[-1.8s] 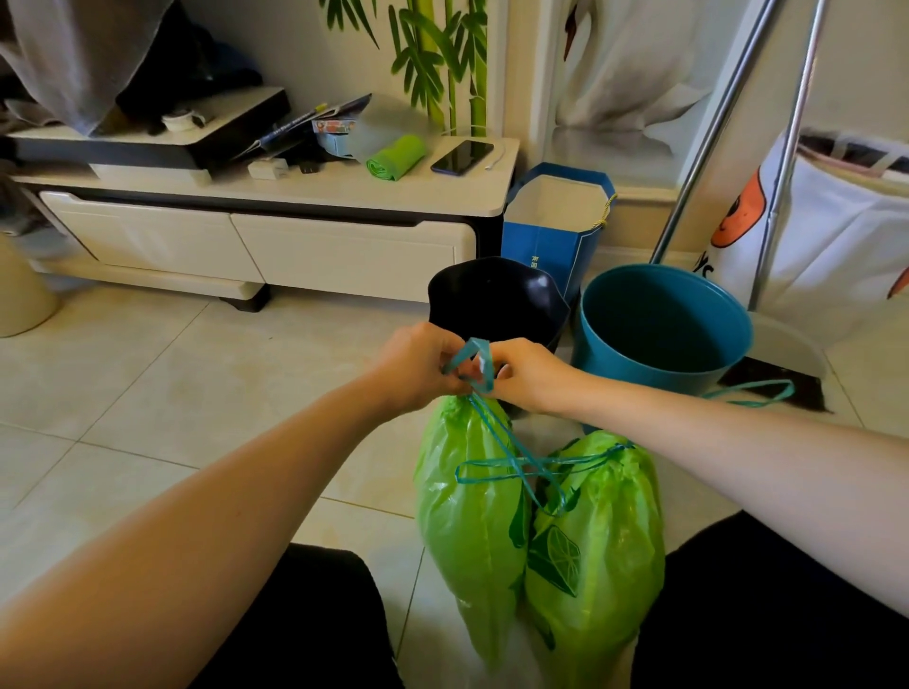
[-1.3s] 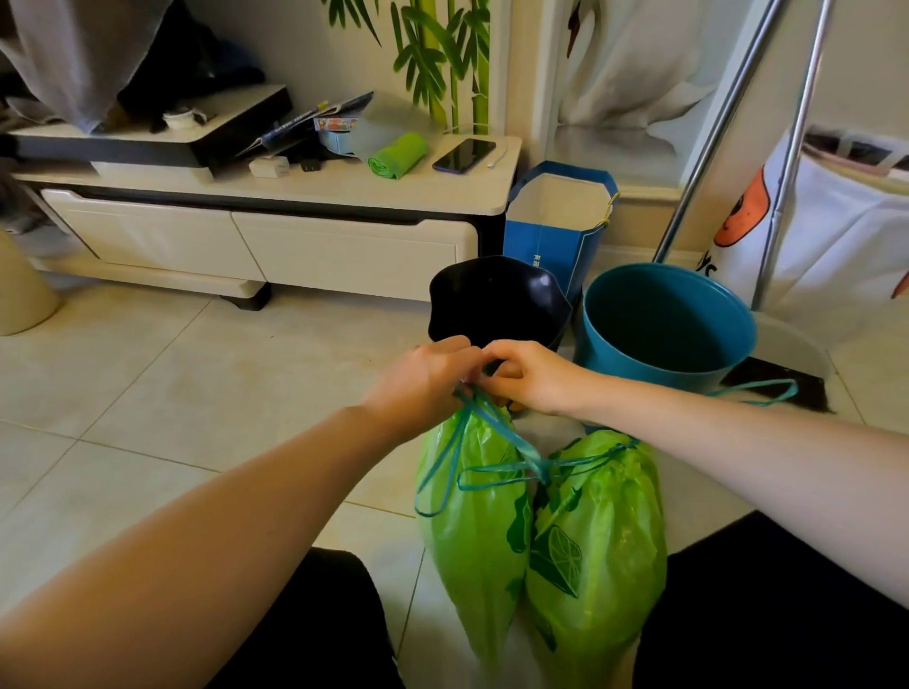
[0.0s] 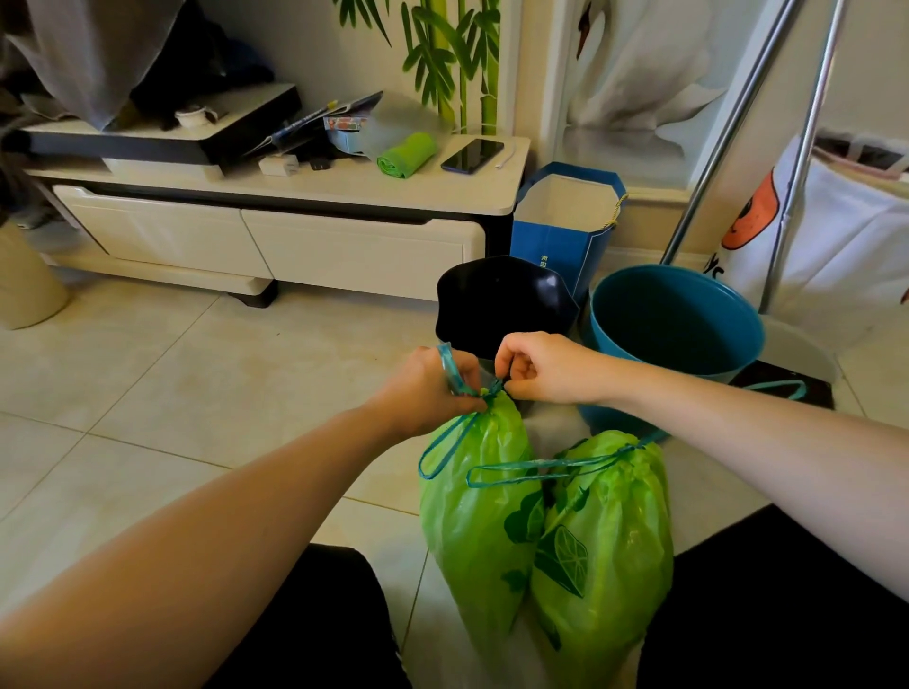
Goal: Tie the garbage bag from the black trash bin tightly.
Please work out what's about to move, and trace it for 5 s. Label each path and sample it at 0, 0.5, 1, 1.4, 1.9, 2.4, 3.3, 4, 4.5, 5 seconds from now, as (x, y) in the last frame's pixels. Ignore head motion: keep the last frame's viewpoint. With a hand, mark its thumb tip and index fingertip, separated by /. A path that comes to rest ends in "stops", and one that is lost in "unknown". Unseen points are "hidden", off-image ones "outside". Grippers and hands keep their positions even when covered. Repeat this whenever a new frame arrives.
green drawstring garbage bag: (481, 514) (483, 521) (480, 522) (482, 516) (479, 515) (480, 514) (482, 510) (486, 487) (486, 496) (488, 503)
left hand: (483, 408)/(472, 398) (485, 411)/(475, 402) (478, 414)/(470, 403) (479, 411)/(472, 400) (478, 408)/(464, 400) (475, 405)/(463, 398) (422, 266)/(409, 278) (499, 271)/(511, 274) (488, 266)/(495, 266) (482, 273)/(493, 271)
right hand: (504, 388)/(495, 377) (510, 407)/(528, 405) (494, 398)/(497, 395) (489, 364)/(494, 373) (545, 328)/(539, 327) (556, 305)/(557, 308) (567, 276)/(560, 282) (536, 305)/(516, 309) (673, 425)/(666, 402) (681, 411)/(716, 408)

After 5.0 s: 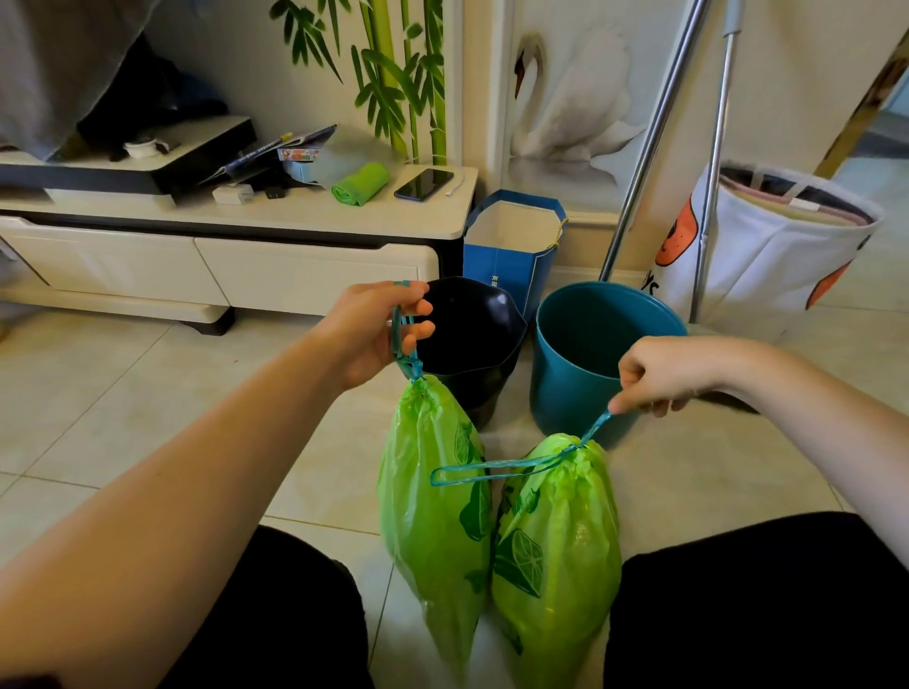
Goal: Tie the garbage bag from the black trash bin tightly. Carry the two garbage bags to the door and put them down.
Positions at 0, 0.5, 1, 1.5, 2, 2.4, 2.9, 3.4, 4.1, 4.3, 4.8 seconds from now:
green drawstring garbage bag: (436, 507) (430, 509) (428, 511) (427, 504) (443, 454) (450, 363) (466, 295) outside hidden hidden hidden
green drawstring garbage bag: (557, 557) (552, 549) (548, 560) (545, 556) (543, 465) (539, 401) (557, 413) (725, 202) hidden hidden hidden
left hand: (422, 292)/(433, 290) (416, 294)/(425, 293) (414, 296)/(424, 294) (414, 298)/(422, 293) (485, 292)/(480, 305) (456, 255)/(468, 276) (481, 252)/(482, 258) outside unknown
right hand: (609, 410)/(637, 406) (564, 372)/(583, 382) (497, 435)/(478, 414) (485, 425)/(506, 436) (513, 287)/(516, 295) (500, 270)/(503, 275) (539, 275)/(550, 290) outside unknown

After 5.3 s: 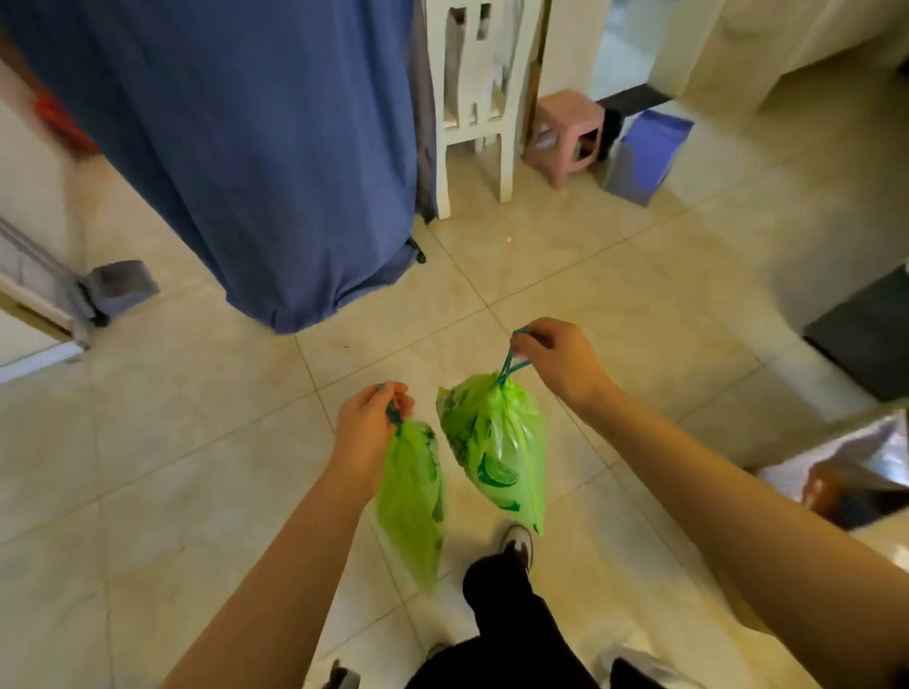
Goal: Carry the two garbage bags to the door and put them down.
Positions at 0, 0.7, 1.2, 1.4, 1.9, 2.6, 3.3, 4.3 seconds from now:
green drawstring garbage bag: (412, 497) (610, 270) (719, 143) (751, 114) (823, 46) outside outside outside
green drawstring garbage bag: (497, 445) (701, 294) (803, 163) (832, 127) (896, 62) outside outside outside
left hand: (389, 388)/(408, 395) (606, 197)/(623, 201) (735, 97)/(751, 100) (775, 66)/(784, 70) (845, 1)/(853, 6) outside outside outside
right hand: (518, 338)/(511, 348) (730, 190)/(713, 200) (870, 87)/(848, 101) outside/(890, 67) outside outside outside outside

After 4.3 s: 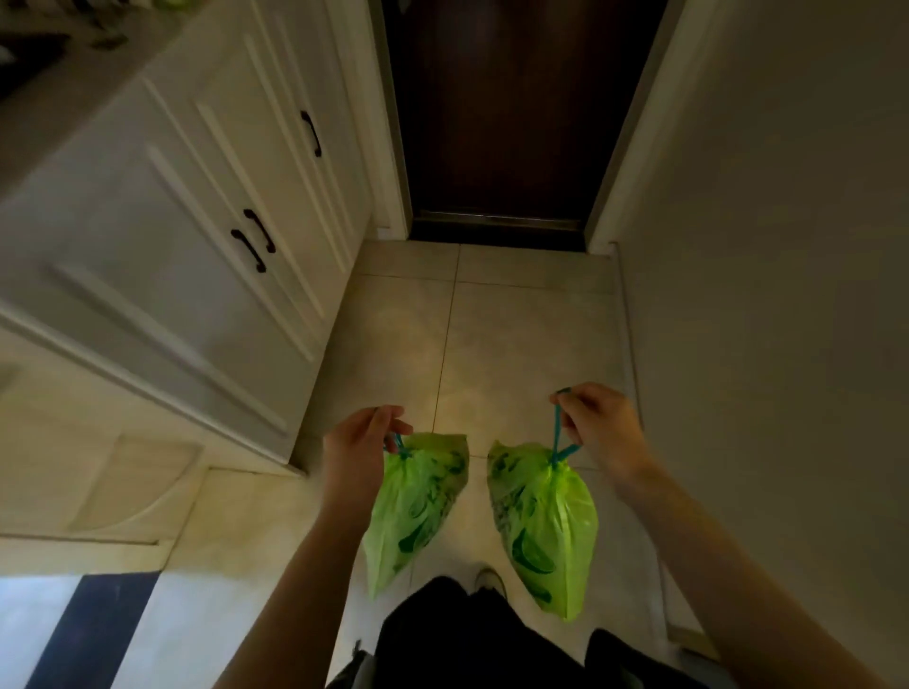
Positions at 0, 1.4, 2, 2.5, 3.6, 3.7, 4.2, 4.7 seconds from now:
green drawstring garbage bag: (416, 501) (410, 106) (391, 79) (402, 96) (402, 154) (398, 157) (373, 159) (375, 164)
green drawstring garbage bag: (544, 523) (471, 100) (440, 76) (439, 92) (417, 149) (413, 150) (407, 159) (408, 157)
left hand: (381, 413)/(404, 417) (388, 83)/(396, 88) (384, 70)/(387, 65) (384, 88)/(385, 91) (387, 146)/(380, 159) (384, 148)/(377, 160) (381, 144)/(374, 144) (382, 154)/(377, 158)
right hand: (563, 400)/(551, 412) (467, 69)/(467, 71) (446, 52)/(450, 59) (442, 64)/(440, 74) (425, 127)/(424, 131) (421, 129)/(420, 130) (402, 125)/(401, 131) (406, 130)/(404, 127)

